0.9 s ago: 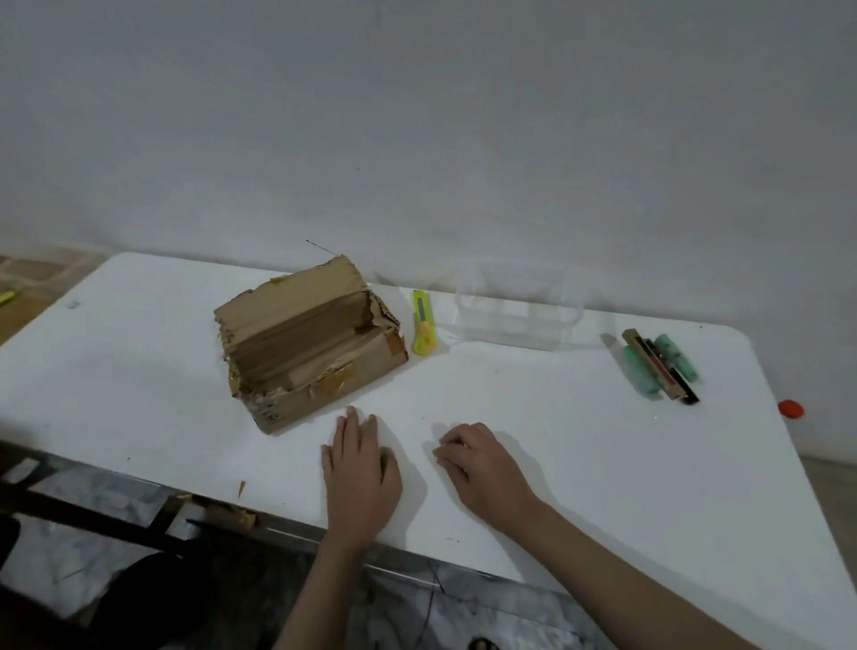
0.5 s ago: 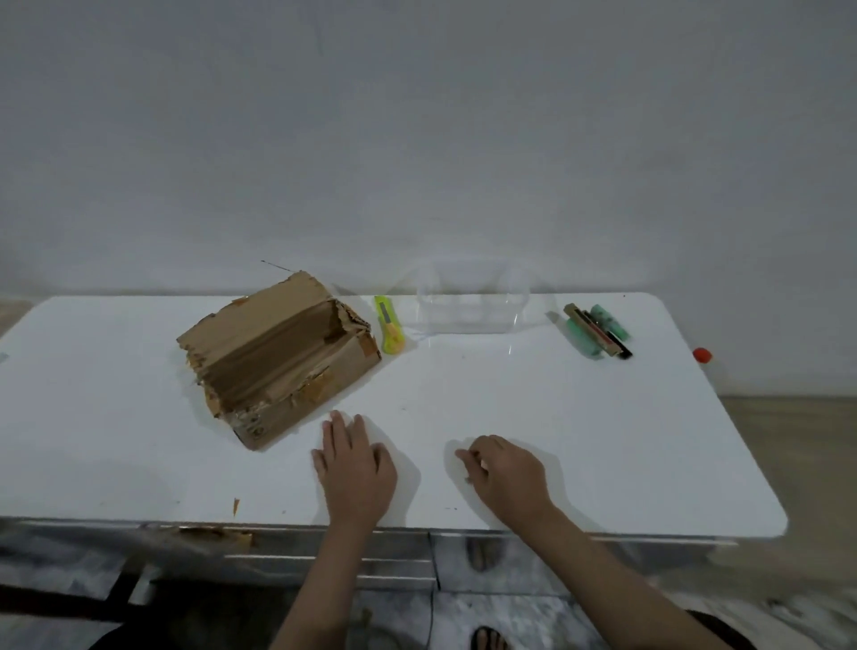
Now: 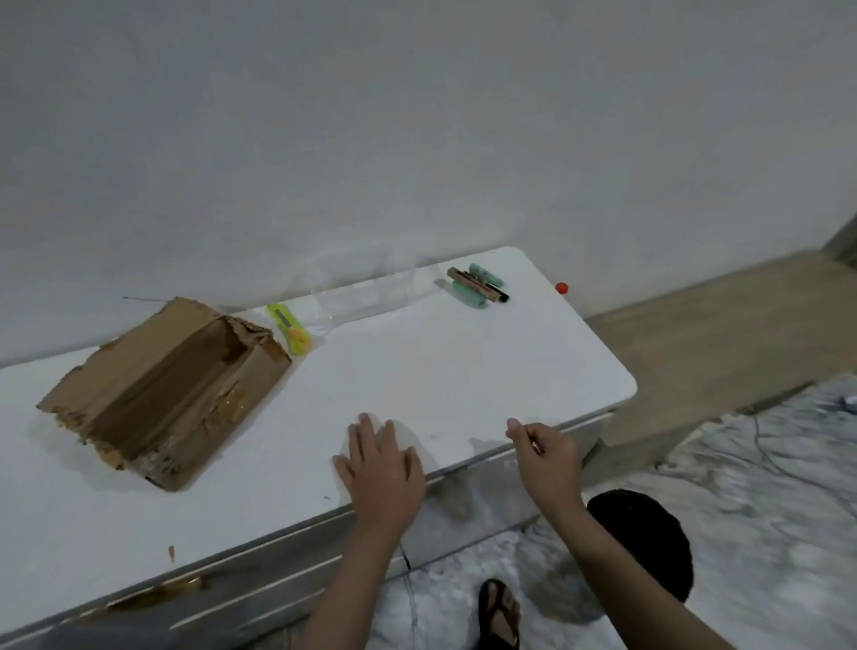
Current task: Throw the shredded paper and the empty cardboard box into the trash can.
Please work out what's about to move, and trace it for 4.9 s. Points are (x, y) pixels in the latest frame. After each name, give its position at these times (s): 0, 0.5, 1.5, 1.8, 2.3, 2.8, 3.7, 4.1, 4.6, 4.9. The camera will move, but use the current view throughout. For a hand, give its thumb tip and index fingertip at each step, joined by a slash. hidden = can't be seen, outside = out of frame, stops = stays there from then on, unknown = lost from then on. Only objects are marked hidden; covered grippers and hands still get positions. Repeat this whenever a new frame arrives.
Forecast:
white shredded paper: hidden hidden (631, 511) (625, 555) stops
brown cardboard box: (167, 393) (167, 393) (167, 393) (167, 393) (167, 393) (181, 385) (217, 393) (231, 413) (370, 423) (515, 420)
left hand: (408, 449)/(387, 420) (634, 455)/(625, 418) (627, 380)/(602, 359) (629, 379)/(605, 359) (463, 402)/(450, 381) (122, 447)/(85, 438) (25, 404)/(99, 393) (148, 454)/(118, 425) (299, 450)/(273, 405) (474, 432)/(451, 385)
right hand: (512, 420)/(517, 453) (703, 462)/(688, 491) (717, 463)/(726, 467) (718, 452)/(722, 450) (534, 370)/(528, 357) (229, 357)/(222, 340) (221, 255)/(206, 320) (237, 390)/(232, 352) (392, 419)/(399, 376) (563, 422)/(570, 381)

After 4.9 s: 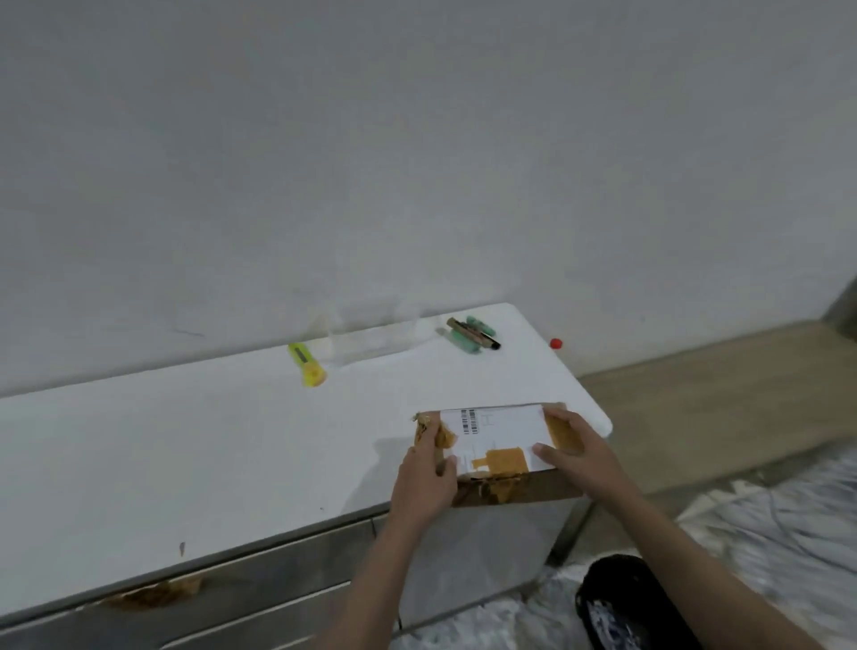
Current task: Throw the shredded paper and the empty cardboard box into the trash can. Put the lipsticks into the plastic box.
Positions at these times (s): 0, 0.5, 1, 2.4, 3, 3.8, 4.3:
brown cardboard box: (498, 452) (851, 548) (793, 583) hidden hidden hidden hidden
bunch of lipsticks: (471, 334) (471, 334) (471, 334) (471, 334) (464, 330) (438, 300) (364, 332)
left hand: (454, 452)/(437, 411) (762, 526)/(738, 476) (717, 567)/(688, 514) (472, 460)/(460, 439) (358, 346)/(324, 334) (365, 326)/(328, 319) (366, 327)/(329, 320)
right hand: (533, 447)/(541, 412) outside (832, 601)/outside (557, 419)/(554, 401) (456, 338)/(469, 315) (421, 302)/(426, 278) (365, 334)/(353, 323)

